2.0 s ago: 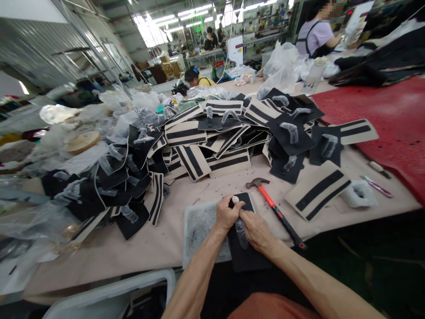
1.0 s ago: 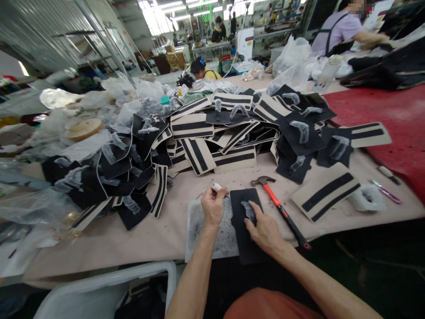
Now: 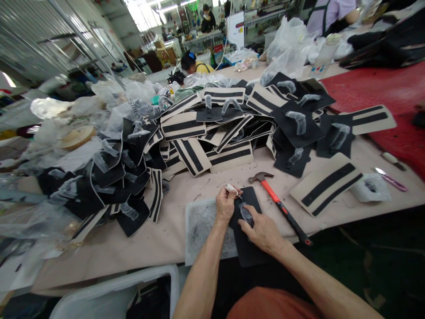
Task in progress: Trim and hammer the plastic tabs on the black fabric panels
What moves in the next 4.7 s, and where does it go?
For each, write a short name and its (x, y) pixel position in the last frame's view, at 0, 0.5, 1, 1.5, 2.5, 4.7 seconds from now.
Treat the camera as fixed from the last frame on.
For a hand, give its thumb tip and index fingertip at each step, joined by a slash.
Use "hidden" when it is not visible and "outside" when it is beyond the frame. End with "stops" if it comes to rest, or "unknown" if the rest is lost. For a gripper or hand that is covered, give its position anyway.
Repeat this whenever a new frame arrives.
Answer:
claw hammer with red and black handle: (280, 204) (281, 206) (290, 179) (284, 200) (280, 201) (280, 201)
punch tool with white handle: (232, 190) (241, 193) (240, 191) (240, 192) (240, 193) (201, 206)
black fabric panel with plastic-wrapped tab and striped beige back: (326, 184) (326, 184) (326, 184) (326, 184) (326, 184) (324, 171)
left hand: (236, 189)/(235, 189) (244, 196)/(245, 192) (242, 195)/(245, 195) (243, 196)/(245, 195) (242, 197)/(245, 188) (207, 206)/(207, 208)
right hand: (242, 220)/(244, 207) (279, 209)/(282, 203) (284, 191)/(287, 199) (283, 203)/(292, 209) (246, 213)/(236, 203) (324, 162)/(335, 169)

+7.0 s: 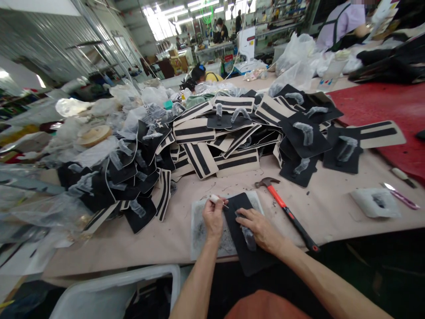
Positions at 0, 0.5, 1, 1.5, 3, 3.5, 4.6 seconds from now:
claw hammer with red and black handle: (285, 208) (285, 208) (285, 208) (286, 208) (295, 206) (286, 194) (282, 201)
punch tool with white handle: (216, 200) (235, 189) (235, 190) (241, 191) (239, 189) (243, 192) (244, 196)
black fabric panel with plastic-wrapped tab and striped beige back: (248, 234) (254, 226) stops
left hand: (221, 198)/(220, 198) (239, 189)/(237, 187) (240, 190)/(239, 189) (246, 195)/(246, 192) (244, 192)/(244, 193) (246, 195)/(246, 195) (246, 198)/(247, 197)
right hand: (252, 225)/(237, 220) (257, 221)/(242, 213) (255, 219)/(242, 211) (289, 214)/(289, 210) (290, 206)/(293, 216) (279, 196)/(286, 202) (278, 200)/(285, 206)

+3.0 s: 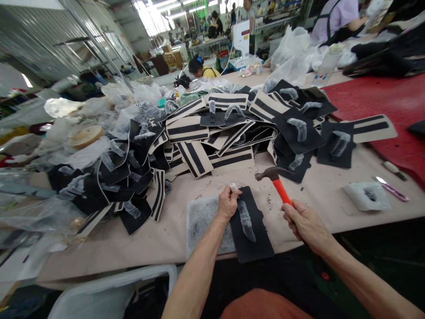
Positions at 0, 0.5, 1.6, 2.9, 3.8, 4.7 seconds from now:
claw hammer with red and black handle: (288, 204) (278, 192) (275, 198) (289, 209) stops
punch tool with white handle: (234, 188) (237, 191) (239, 194) (244, 180) (229, 188) (232, 190)
left hand: (238, 190)/(239, 191) (240, 194)/(241, 193) (240, 196)/(242, 195) (247, 183)/(241, 180) (233, 187)/(232, 185) (236, 190)/(235, 189)
right hand: (283, 204)/(286, 213) (271, 194)/(278, 200) (271, 198)/(278, 204) unknown

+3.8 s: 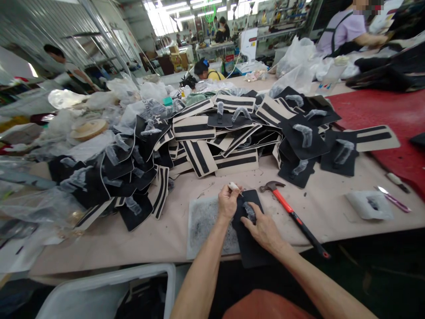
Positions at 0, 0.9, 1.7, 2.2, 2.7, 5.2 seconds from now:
claw hammer with red and black handle: (292, 213) (292, 213) (293, 217) (286, 201) (295, 186) (288, 209)
punch tool with white handle: (234, 188) (236, 191) (243, 193) (244, 194) (244, 194) hidden
black fabric panel with plastic-wrapped tab and striped beige back: (160, 191) (160, 191) (160, 191) (160, 191) (160, 191) (153, 197)
left hand: (239, 188)/(236, 186) (240, 191)/(239, 190) (246, 197)/(247, 196) stops
right hand: (245, 217)/(249, 203) (244, 218)/(248, 210) (286, 216)/(288, 216) (280, 199)/(289, 205) (285, 195)/(290, 202) (150, 187)/(155, 189)

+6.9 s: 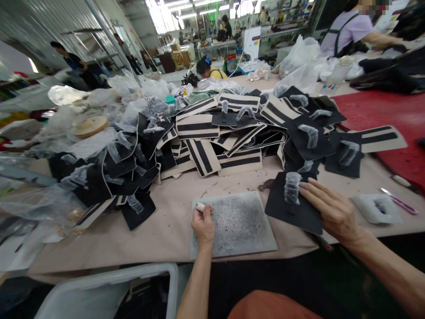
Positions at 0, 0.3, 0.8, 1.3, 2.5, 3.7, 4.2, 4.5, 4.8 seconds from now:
claw hammer with red and black handle: (302, 217) (302, 217) (302, 217) (302, 217) (290, 201) (295, 195) (298, 208) stops
punch tool with white handle: (201, 207) (201, 209) (228, 191) (233, 190) (242, 193) hidden hidden hidden (216, 180)
black fabric panel with plastic-wrapped tab and striped beige back: (294, 201) (250, 236) (253, 227) (254, 227) (254, 227) hidden hidden hidden (260, 211)
left hand: (207, 206)/(207, 208) (207, 207)/(207, 208) (233, 191)/(231, 189) (238, 189)/(236, 189) (244, 197)/(246, 196) unknown
right hand: (310, 205)/(294, 193) (261, 244)/(249, 235) (262, 235)/(250, 226) (263, 234)/(251, 226) (284, 202)/(292, 209) (294, 193)/(296, 188) unknown

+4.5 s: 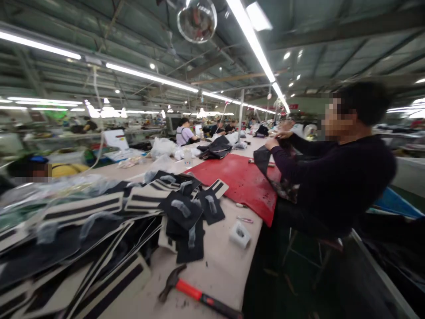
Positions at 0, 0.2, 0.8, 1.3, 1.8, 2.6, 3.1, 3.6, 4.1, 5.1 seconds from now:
claw hammer with red and black handle: (201, 296) (201, 296) (201, 296) (201, 296) (201, 296) outside outside outside outside outside

